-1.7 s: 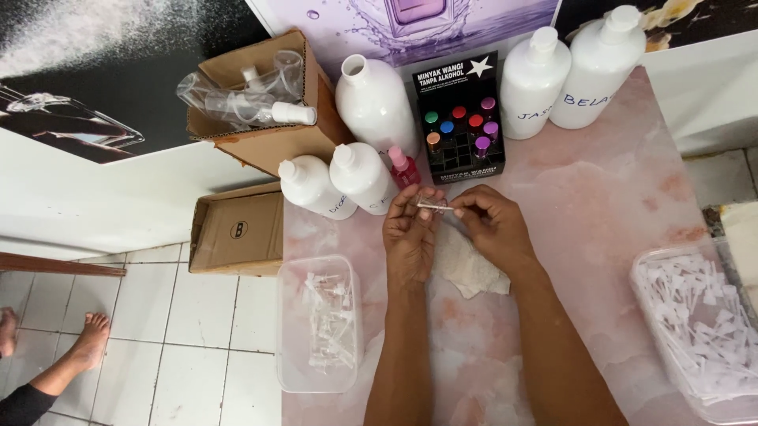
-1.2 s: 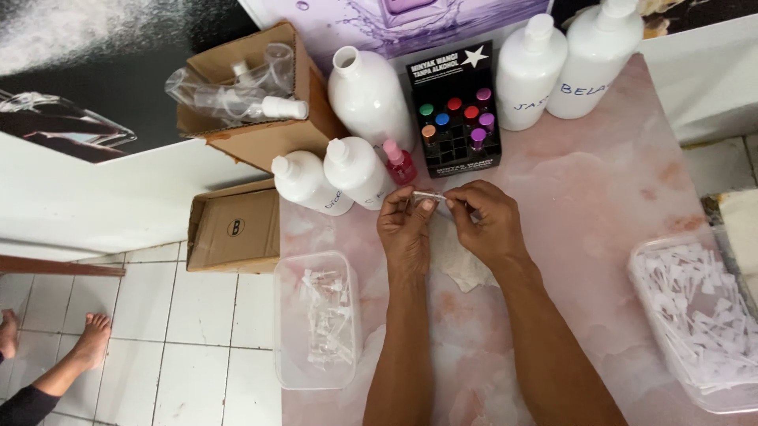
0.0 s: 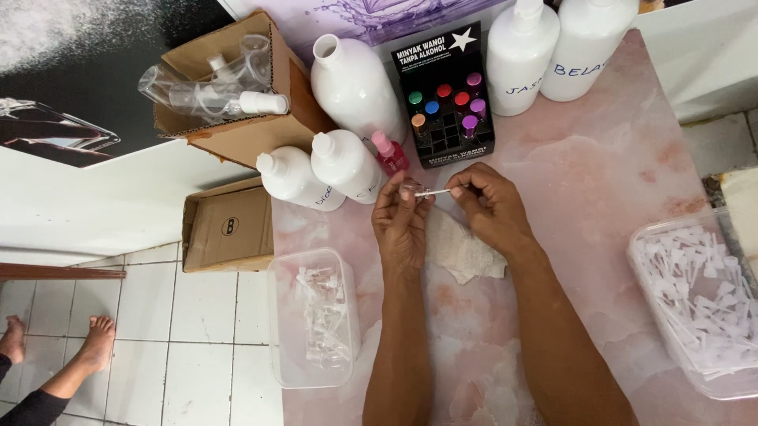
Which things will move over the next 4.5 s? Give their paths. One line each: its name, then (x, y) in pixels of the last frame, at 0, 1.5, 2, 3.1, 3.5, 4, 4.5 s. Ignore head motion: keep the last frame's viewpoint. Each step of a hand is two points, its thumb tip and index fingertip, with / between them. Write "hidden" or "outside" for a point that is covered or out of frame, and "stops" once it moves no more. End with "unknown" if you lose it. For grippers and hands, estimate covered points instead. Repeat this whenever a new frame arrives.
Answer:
small clear glass vial: (415, 192) (421, 187) (428, 191) (436, 187) stops
white cotton swab: (439, 192) (437, 186) (443, 184) (455, 183) stops
left hand: (408, 190)/(402, 175) (419, 193)/(410, 176) (395, 189)/(404, 168) (435, 196)/(432, 187) (387, 183)/(420, 182) (415, 186)/(423, 177) (429, 200)/(427, 195)
right hand: (453, 193)/(446, 193) (456, 188)/(449, 190) (456, 186)/(450, 185) (461, 186)/(454, 187) stops

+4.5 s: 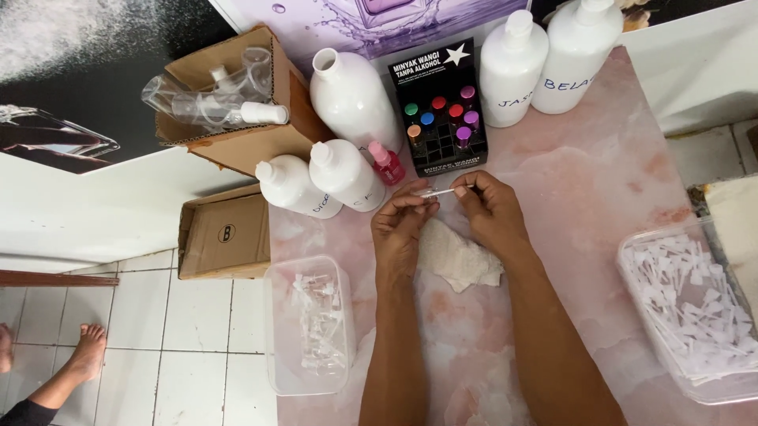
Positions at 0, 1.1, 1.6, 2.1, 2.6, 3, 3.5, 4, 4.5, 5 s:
small clear glass vial: (429, 194) (426, 197) (420, 199) (425, 197) (443, 201) (438, 203) (433, 203) stops
white cotton swab: (448, 191) (447, 193) (445, 193) (439, 193) (454, 191) (474, 179) (464, 183) (461, 185) (465, 185) (456, 185)
left hand: (425, 206)/(423, 202) (427, 202)/(420, 186) (422, 201)/(414, 181) (426, 200)/(419, 186) (455, 211)/(446, 189) (446, 211)/(438, 194) (440, 211)/(434, 194) (439, 210)/(431, 193) stops
right hand: (460, 192)/(452, 190) (455, 195)/(446, 195) (459, 189)/(448, 191) (453, 188)/(447, 193) (453, 183)/(451, 186) (480, 169)/(477, 171) (471, 183)/(471, 177) (475, 187)/(466, 181) (474, 188)/(475, 174) (466, 201)/(461, 195)

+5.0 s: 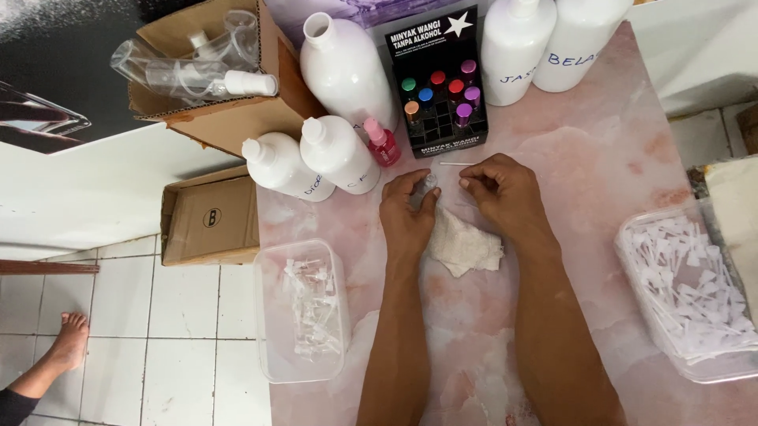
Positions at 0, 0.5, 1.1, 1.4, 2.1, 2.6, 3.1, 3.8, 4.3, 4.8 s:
white plastic vial stopper: (463, 202) (456, 205) (459, 176) (459, 167) (446, 166) (456, 160) (446, 165) (441, 167) (446, 162) (446, 161)
right hand: (465, 183)/(460, 177) (462, 212)/(449, 203) (459, 180)/(461, 160) (460, 167)/(463, 153) (446, 167)/(453, 156) (459, 158)/(464, 149) (450, 163)/(451, 155) (447, 164)/(446, 157) (451, 159)/(450, 151) (451, 159)/(452, 152)

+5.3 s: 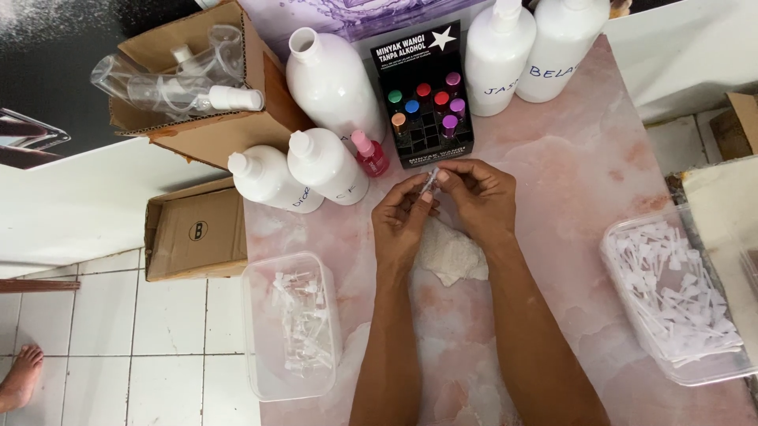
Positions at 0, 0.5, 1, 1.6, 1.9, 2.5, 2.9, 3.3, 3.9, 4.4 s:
left hand: (429, 192)/(426, 174) (431, 192)/(427, 174) (433, 195)/(425, 173) (435, 195)/(421, 175) (434, 195)/(423, 179) (432, 192)/(418, 177) (430, 192)/(417, 175) (430, 192)/(416, 181) (428, 193)/(415, 187) (427, 193)/(418, 188)

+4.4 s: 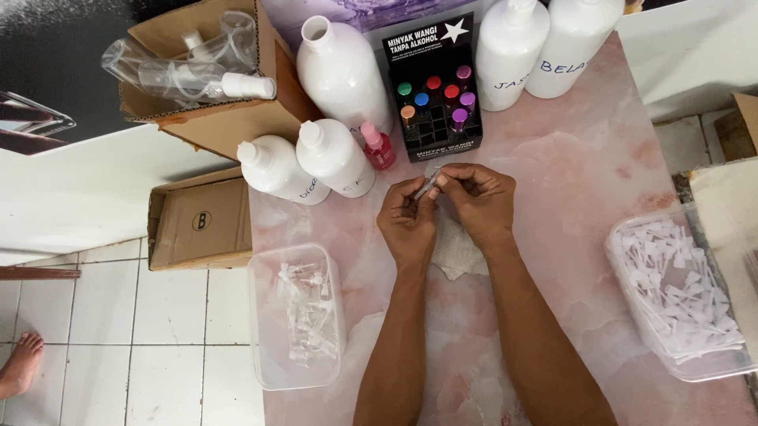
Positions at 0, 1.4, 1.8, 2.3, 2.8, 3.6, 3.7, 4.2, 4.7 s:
small clear glass vial: (424, 188) (429, 183) (424, 181) (425, 178) (428, 179) (438, 187) stops
off-white wiping cloth: (456, 247) (456, 247) (456, 247) (440, 247) (458, 226) (455, 207) (458, 204) (464, 202) (449, 226)
left hand: (433, 187)/(424, 181) (438, 186)/(428, 170) (431, 183)/(420, 169) (421, 179)/(418, 163) (431, 185)/(423, 172) (438, 192)/(436, 179) stops
right hand: (437, 175)/(443, 169) (445, 175)/(443, 159) (452, 194)/(444, 183) (445, 224)/(444, 223) (458, 205)/(464, 211) (445, 195)/(458, 179) (454, 190)/(460, 186) (472, 190)/(479, 172) (454, 194)/(458, 181)

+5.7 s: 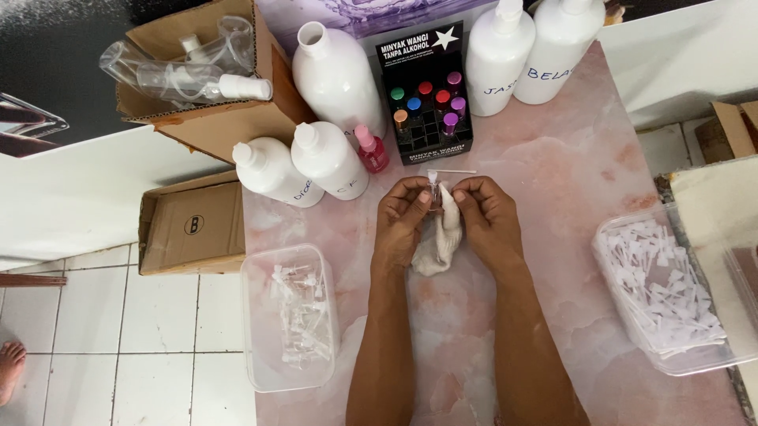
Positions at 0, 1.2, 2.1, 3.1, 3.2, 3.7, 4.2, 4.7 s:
small clear glass vial: (434, 192) (418, 182) (442, 188) (437, 192) stops
white plastic vial stopper: (432, 178) (413, 171) (442, 179) (431, 184) (429, 184) (429, 179) (429, 186) (426, 188)
off-white wiping cloth: (443, 231) (452, 207) (446, 211) stops
left hand: (427, 192)/(429, 182) (420, 187)/(413, 177) (446, 202)/(440, 185) (441, 201)/(432, 187) stops
right hand: (458, 191)/(452, 191) (477, 191)/(475, 193) (453, 190)/(450, 188) (448, 196)/(444, 187) stops

